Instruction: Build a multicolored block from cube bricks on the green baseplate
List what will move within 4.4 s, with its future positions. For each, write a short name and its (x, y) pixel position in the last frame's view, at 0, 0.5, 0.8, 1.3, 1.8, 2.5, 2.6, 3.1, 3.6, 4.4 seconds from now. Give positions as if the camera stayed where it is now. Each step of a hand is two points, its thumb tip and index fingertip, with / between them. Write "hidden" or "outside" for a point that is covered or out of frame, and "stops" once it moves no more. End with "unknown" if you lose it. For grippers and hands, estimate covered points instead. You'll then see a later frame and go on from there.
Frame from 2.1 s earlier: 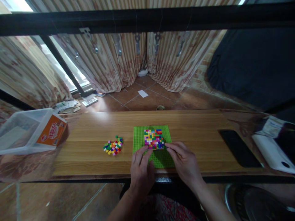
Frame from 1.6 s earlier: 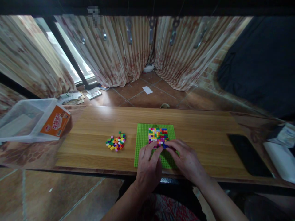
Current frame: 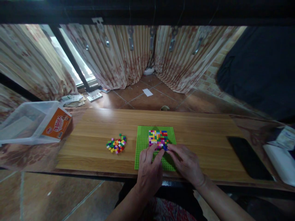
left hand: (159, 162)/(164, 151) (159, 161)/(164, 151) (159, 162)/(166, 149) (161, 157)/(167, 148) (156, 160)/(164, 147) (116, 157)/(114, 154) (116, 155)/(114, 152) (111, 154)/(113, 150) (112, 152)/(114, 150) (157, 155)/(160, 151)
right hand: (170, 153)/(165, 146) (169, 151)/(165, 140) (170, 149)/(168, 139) (170, 150)/(169, 141) (171, 156)/(171, 146) (168, 159)/(169, 152) (167, 159)/(168, 153) (167, 160)/(168, 154) (168, 159)/(167, 152) (168, 158)/(165, 150)

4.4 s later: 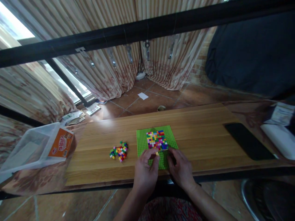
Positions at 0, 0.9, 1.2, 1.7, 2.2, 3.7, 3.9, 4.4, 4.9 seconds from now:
yellow cube brick: (157, 153) (161, 147) (161, 147) hidden hidden hidden hidden hidden hidden
yellow cube brick: hidden hidden hidden hidden hidden (124, 179) (124, 171) (122, 157) (123, 159)
left hand: (157, 156)/(159, 151) (160, 150)/(160, 142) (157, 153)/(159, 144) (157, 154)/(162, 147) (157, 156)/(163, 148) (126, 179)/(123, 168) (126, 185)/(123, 177) (118, 162)/(122, 162) (120, 161)/(123, 156)
right hand: (170, 157)/(166, 150) (170, 157)/(166, 150) (170, 157)/(166, 150) (170, 156)/(167, 150) (169, 157)/(167, 151) (130, 177)/(130, 174) (125, 181)/(127, 186) (128, 154)/(125, 155) (129, 151)/(126, 153)

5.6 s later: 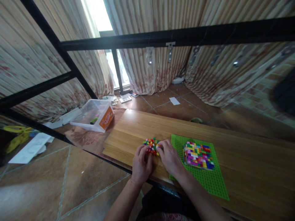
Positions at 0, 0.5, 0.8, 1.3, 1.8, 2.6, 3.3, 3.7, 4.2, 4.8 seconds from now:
pink cube brick: (157, 147) (163, 163) hidden hidden hidden hidden hidden hidden hidden hidden
left hand: (151, 154)/(152, 147) (162, 167)/(165, 162) (164, 173)/(163, 170) (163, 172)/(161, 175) (151, 158)/(152, 159) (149, 155)/(150, 151) (152, 157)/(152, 162) (155, 159)/(156, 160) (149, 158)/(149, 160) (145, 153)/(147, 152)
right hand: (158, 148)/(157, 148) (164, 162)/(161, 165) (162, 165)/(161, 171) (161, 168)/(160, 174) (163, 152)/(161, 156) (156, 152)/(156, 154) (158, 159)/(156, 161) (156, 158)/(155, 157) (157, 158)/(155, 159) (156, 149)/(156, 150)

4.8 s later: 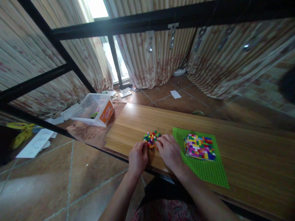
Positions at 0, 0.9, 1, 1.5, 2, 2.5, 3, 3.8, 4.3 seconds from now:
left hand: (146, 146)/(149, 144) (152, 146)/(152, 148) (152, 145)/(153, 145) (153, 147)/(152, 148) (153, 141)/(155, 143) (154, 138)/(156, 140) (158, 139)/(159, 139) (157, 142)/(155, 146) (142, 148)/(144, 147)
right hand: (157, 142)/(157, 143) (157, 145)/(154, 147) (158, 142)/(156, 144) (154, 147)/(152, 147) (160, 141)/(158, 142) (160, 136)/(159, 135) (158, 140)/(156, 138) (160, 138)/(159, 141) (156, 135)/(153, 137)

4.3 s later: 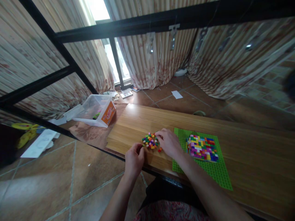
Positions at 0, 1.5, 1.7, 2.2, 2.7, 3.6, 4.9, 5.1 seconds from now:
left hand: (144, 148)/(145, 147) (188, 167)/(194, 163) (201, 169)/(207, 166) (205, 156)/(206, 151) (204, 157)/(205, 150) (209, 156)/(209, 156) (204, 155)/(208, 153) (204, 155)/(208, 152)
right hand: (157, 136)/(155, 138) (188, 162)/(187, 162) (200, 165)/(199, 166) (229, 165)/(223, 166) (219, 161)/(212, 162) (224, 163)/(218, 164) (211, 152)/(214, 143) (211, 153)/(214, 142)

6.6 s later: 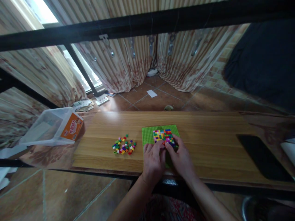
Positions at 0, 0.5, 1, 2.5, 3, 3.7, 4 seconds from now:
left hand: (163, 150)/(164, 145) (131, 160)/(131, 153) (123, 155)/(125, 150) (158, 148)/(159, 150) (155, 151)/(157, 148) (158, 157)/(160, 149) (158, 158)/(160, 149)
right hand: (168, 143)/(171, 135) (168, 153)/(174, 141) (160, 151)/(166, 135) (160, 152)/(158, 150) (160, 148)/(159, 149) (164, 145)/(167, 137) (162, 145)/(167, 136)

